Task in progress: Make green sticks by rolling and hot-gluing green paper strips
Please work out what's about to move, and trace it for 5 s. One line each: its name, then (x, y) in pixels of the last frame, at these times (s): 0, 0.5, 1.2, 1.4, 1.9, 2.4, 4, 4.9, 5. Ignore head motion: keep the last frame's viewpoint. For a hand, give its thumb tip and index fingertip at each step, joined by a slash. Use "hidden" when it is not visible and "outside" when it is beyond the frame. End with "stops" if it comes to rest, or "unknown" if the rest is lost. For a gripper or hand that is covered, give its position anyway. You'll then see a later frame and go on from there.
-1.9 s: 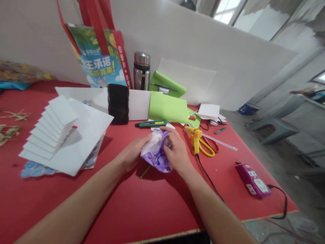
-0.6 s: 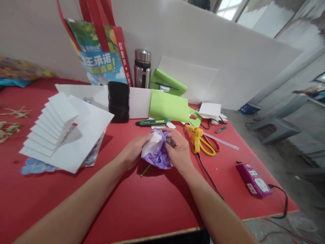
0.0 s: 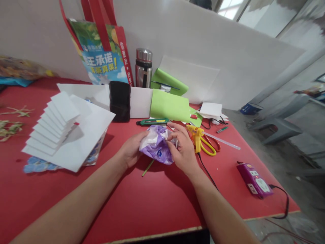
purple plastic tissue pack: (157, 145) (159, 150) (160, 145) (163, 143) (167, 140) (162, 141) (156, 149) hidden hidden
white tissue sheet: (162, 136) (164, 139) (171, 134) (176, 132) (179, 129) (179, 134) (167, 151) hidden hidden
left hand: (152, 132)/(157, 133) (162, 137)/(160, 145) (159, 133)/(160, 138) (154, 127)/(164, 128) (160, 134)/(164, 137) (154, 128)/(154, 136) (162, 146)/(160, 142) unknown
right hand: (169, 141)/(168, 141) (167, 142)/(162, 142) (178, 134)/(175, 131) (178, 135)/(177, 127) (181, 134)/(179, 136) (186, 126)/(191, 133) (164, 147)/(158, 152) unknown

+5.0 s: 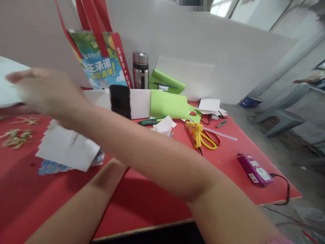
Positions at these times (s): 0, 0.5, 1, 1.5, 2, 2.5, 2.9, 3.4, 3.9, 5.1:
purple plastic tissue pack: hidden hidden (154, 137) (155, 133) (159, 125) (159, 132) (159, 135) (158, 133) (157, 128) hidden

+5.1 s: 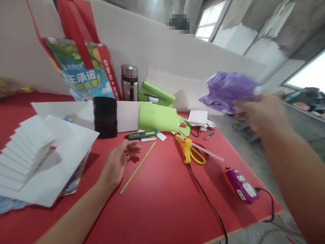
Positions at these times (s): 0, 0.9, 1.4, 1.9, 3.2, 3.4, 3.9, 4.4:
rolled green paper stick: (138, 167) (138, 167) (138, 167) (149, 160) (142, 158) (143, 165) (143, 175) (149, 187)
left hand: (128, 139)/(137, 142) (136, 141)/(142, 146) (135, 141)/(140, 146) (146, 162)/(140, 166) (142, 149)/(141, 147) (143, 151)/(142, 149) (145, 151)/(142, 151) (155, 160)/(151, 160)

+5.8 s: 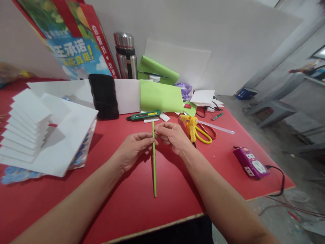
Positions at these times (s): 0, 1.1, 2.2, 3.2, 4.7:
rolled green paper stick: (154, 159) (142, 151) (138, 149) stops
yellow hot glue gun: (190, 125) (187, 125) (170, 124) stops
left hand: (158, 140)/(157, 140) (149, 133)/(147, 133) (147, 130)/(146, 130) stops
right hand: (153, 128)/(157, 130) (186, 130)/(188, 135) (167, 126)/(166, 135) (165, 127)/(168, 140) (165, 128)/(172, 145)

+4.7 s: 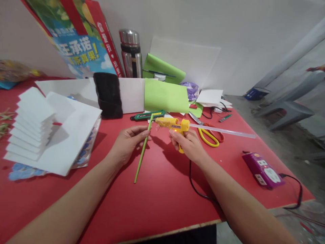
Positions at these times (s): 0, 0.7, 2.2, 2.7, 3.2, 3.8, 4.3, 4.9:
rolled green paper stick: (144, 148) (143, 148) (153, 148) (156, 151) (158, 157) (160, 158) (163, 151) (167, 165)
yellow hot glue gun: (175, 127) (175, 127) (193, 130) (194, 133) stops
left hand: (152, 132)/(151, 130) (151, 131)/(151, 129) (152, 135)/(149, 134) (151, 136)/(150, 134) (150, 132)/(147, 128) (150, 131)/(150, 125) (152, 132)/(146, 119) (154, 133)/(152, 125)
right hand: (169, 130)/(177, 147) (169, 130)/(177, 148) (187, 131)/(194, 140) (187, 152)/(190, 156) (149, 150)/(156, 162) (149, 150)/(153, 160) (152, 145)/(156, 147) (152, 141)/(150, 152)

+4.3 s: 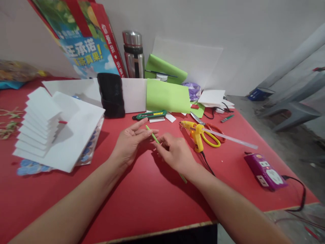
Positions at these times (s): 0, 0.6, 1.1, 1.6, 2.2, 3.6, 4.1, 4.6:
rolled green paper stick: (164, 150) (168, 164) (171, 167) (182, 163) (182, 162) (176, 166) (166, 163) (165, 162)
left hand: (154, 131)/(147, 119) (156, 132)/(153, 124) (153, 131)/(153, 128) (155, 132)/(154, 132) (156, 134)/(157, 130) (156, 134)/(159, 131) (153, 130)/(153, 132) (159, 136)/(154, 138)
right hand: (154, 144)/(158, 146) (153, 140)/(151, 151) (154, 141)/(153, 152) (157, 134)/(153, 147) (159, 137)/(159, 146) (157, 138)/(156, 148) (151, 145)/(151, 150) (154, 142)/(152, 148)

